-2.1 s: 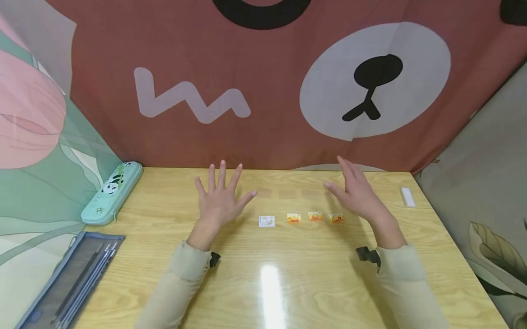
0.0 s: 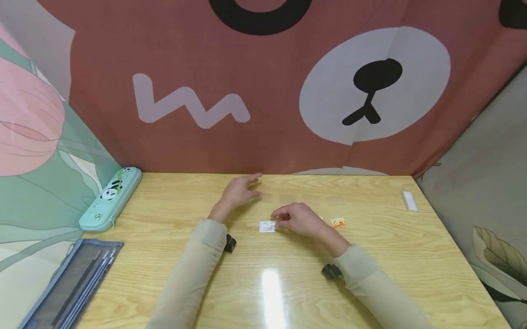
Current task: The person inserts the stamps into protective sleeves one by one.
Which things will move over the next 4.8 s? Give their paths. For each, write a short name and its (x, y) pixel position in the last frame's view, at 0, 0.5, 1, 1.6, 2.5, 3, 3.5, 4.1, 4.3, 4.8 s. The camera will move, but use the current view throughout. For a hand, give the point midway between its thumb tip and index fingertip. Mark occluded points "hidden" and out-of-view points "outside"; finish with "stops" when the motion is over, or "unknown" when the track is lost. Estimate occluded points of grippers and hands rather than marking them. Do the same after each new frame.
white postage stamp: (267, 227) (267, 227) (268, 229) (267, 231) (268, 230) (268, 232) (268, 228) (276, 202) (283, 195) (292, 187)
clear plastic stamp sleeve: (264, 198) (264, 198) (264, 198) (264, 198) (262, 199) (262, 197) (261, 196) (264, 189) (265, 188) (272, 188)
left hand: (264, 183) (264, 186) (266, 190) (265, 194) (260, 197) (260, 197) (259, 194) (263, 191) (264, 191) (273, 189)
right hand: (275, 222) (274, 227) (274, 230) (274, 232) (274, 231) (274, 232) (274, 227) (282, 204) (289, 197) (298, 189)

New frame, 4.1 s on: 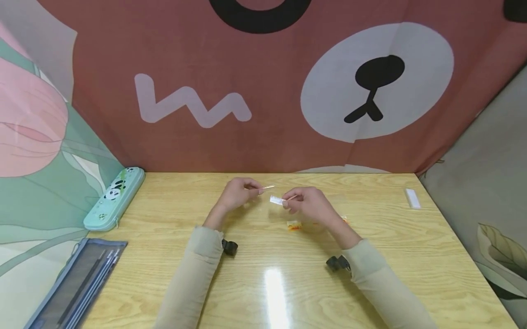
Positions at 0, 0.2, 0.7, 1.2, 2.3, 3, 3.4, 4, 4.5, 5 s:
white postage stamp: (278, 201) (285, 193) (294, 186) (297, 182) (301, 178) stops
clear plastic stamp sleeve: (266, 188) (267, 187) (274, 187) stops
left hand: (265, 190) (266, 190) (275, 188) stops
right hand: (284, 202) (291, 195) (300, 188) (305, 181) stops

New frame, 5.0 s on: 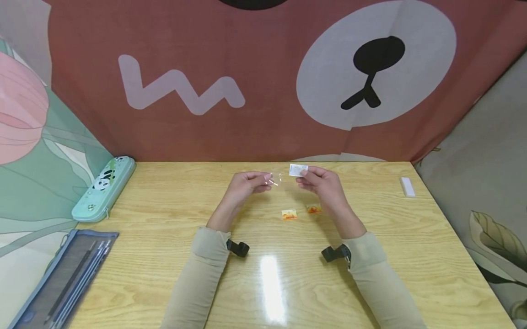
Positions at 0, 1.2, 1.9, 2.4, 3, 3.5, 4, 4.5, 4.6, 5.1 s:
white postage stamp: (298, 170) (289, 175) (289, 179) (289, 182) (289, 184) (289, 184) (290, 187) (294, 180) (295, 178) (298, 173)
right hand: (303, 171) (294, 178) (294, 178) (293, 185) (294, 186) (294, 187) (294, 190) (297, 182) (298, 179) (301, 173)

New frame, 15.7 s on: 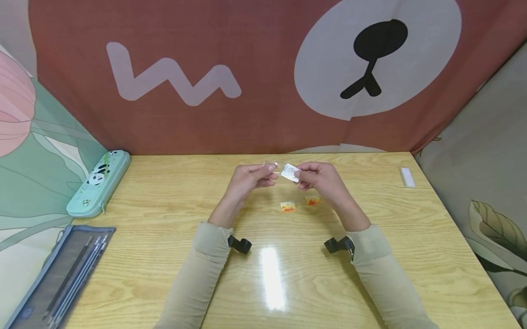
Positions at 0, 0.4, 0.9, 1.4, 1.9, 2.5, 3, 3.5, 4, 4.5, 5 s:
left hand: (277, 167) (277, 167) (281, 172) (283, 174) (283, 172) (282, 174) (283, 174) (284, 175) (283, 172) (285, 165) (287, 173)

